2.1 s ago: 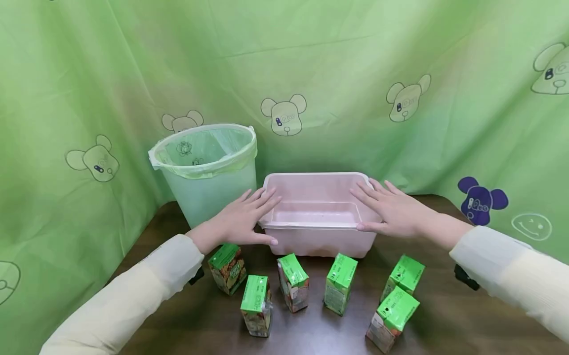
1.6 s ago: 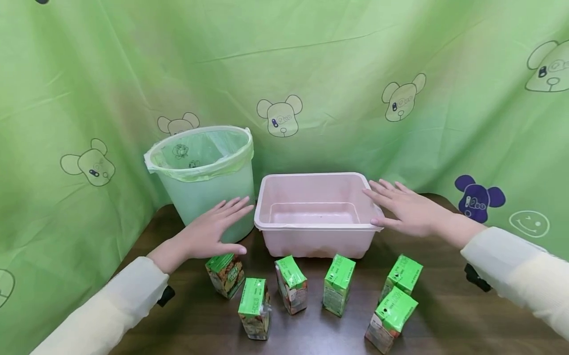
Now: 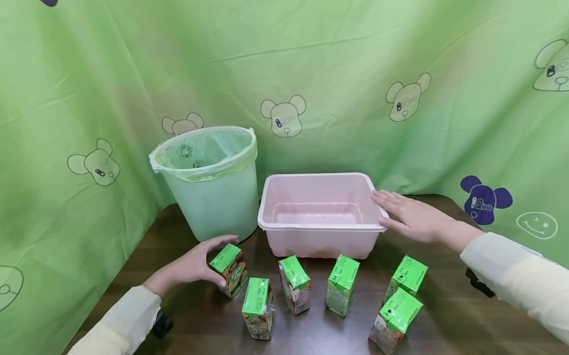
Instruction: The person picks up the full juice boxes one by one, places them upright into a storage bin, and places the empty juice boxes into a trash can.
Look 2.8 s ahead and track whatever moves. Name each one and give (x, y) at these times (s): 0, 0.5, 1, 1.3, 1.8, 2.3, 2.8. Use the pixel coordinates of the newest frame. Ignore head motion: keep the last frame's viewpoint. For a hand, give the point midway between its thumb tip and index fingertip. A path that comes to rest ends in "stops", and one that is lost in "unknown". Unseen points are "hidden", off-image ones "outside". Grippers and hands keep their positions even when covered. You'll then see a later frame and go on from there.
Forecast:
green juice box: (229, 271) (230, 271) (230, 272) (228, 263) (231, 235) (260, 206) (305, 185)
left hand: (248, 258) (251, 262) (252, 261) (250, 251) (252, 225) (281, 194) (326, 171)

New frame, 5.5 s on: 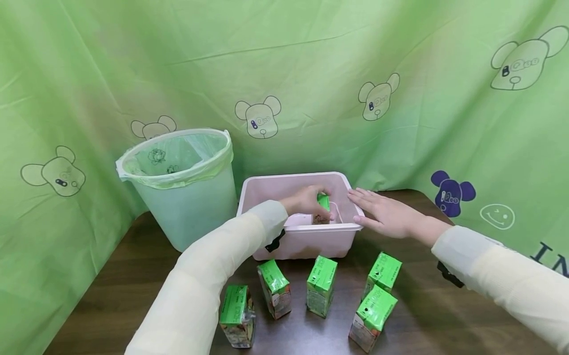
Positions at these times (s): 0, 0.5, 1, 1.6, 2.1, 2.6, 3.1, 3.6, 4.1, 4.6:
left hand: (347, 205) (346, 206) (345, 204) (343, 198) (331, 196) (308, 193) (277, 216) (260, 260) (252, 291) (256, 304)

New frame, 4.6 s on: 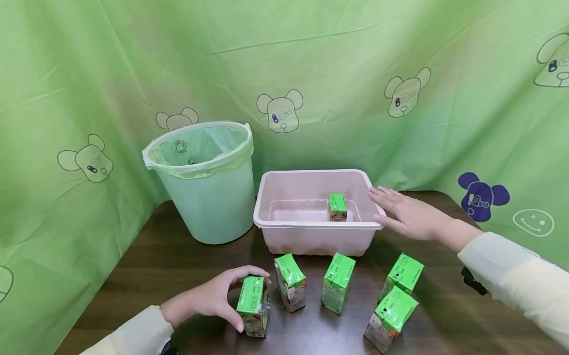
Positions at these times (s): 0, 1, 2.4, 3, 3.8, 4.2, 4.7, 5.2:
green juice box: (253, 307) (252, 304) (256, 228) (289, 186) (310, 188) (313, 195) (316, 200) (319, 203)
left hand: (273, 298) (276, 294) (279, 211) (311, 168) (335, 173) (338, 181) (341, 188) (342, 193)

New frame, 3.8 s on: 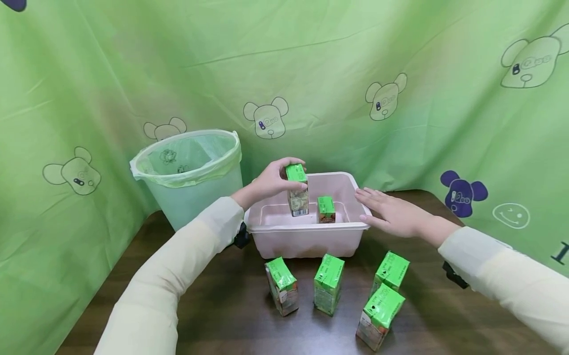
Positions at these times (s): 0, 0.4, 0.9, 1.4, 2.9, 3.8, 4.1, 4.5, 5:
green juice box: (297, 190) (301, 197) (303, 203) (306, 205) stops
left hand: (320, 175) (324, 183) (327, 190) (329, 195) (332, 206) (331, 202) (326, 195) (320, 192) (307, 202)

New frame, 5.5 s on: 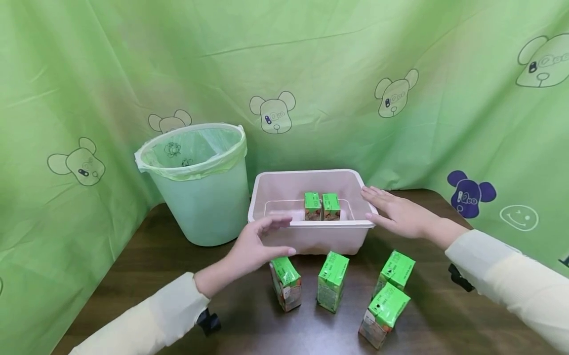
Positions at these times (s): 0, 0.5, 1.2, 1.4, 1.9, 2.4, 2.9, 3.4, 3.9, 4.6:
green juice box: (285, 283) (285, 283) (287, 282) (287, 282) (287, 283) (286, 276) (288, 250) (286, 208) (287, 178) (289, 187)
left hand: (309, 234) (307, 257) (312, 267) (312, 268) (312, 268) (312, 261) (313, 234) (309, 190) (308, 159) (312, 169)

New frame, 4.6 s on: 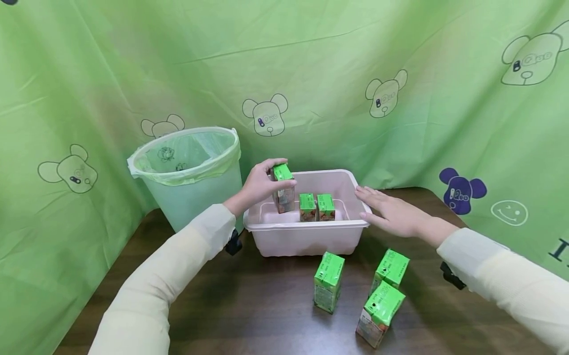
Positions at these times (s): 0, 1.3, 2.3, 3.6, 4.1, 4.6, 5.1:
green juice box: (284, 188) (285, 203) (291, 208) stops
left hand: (306, 170) (309, 194) (313, 204) (312, 199) (310, 190) (297, 182) (265, 175)

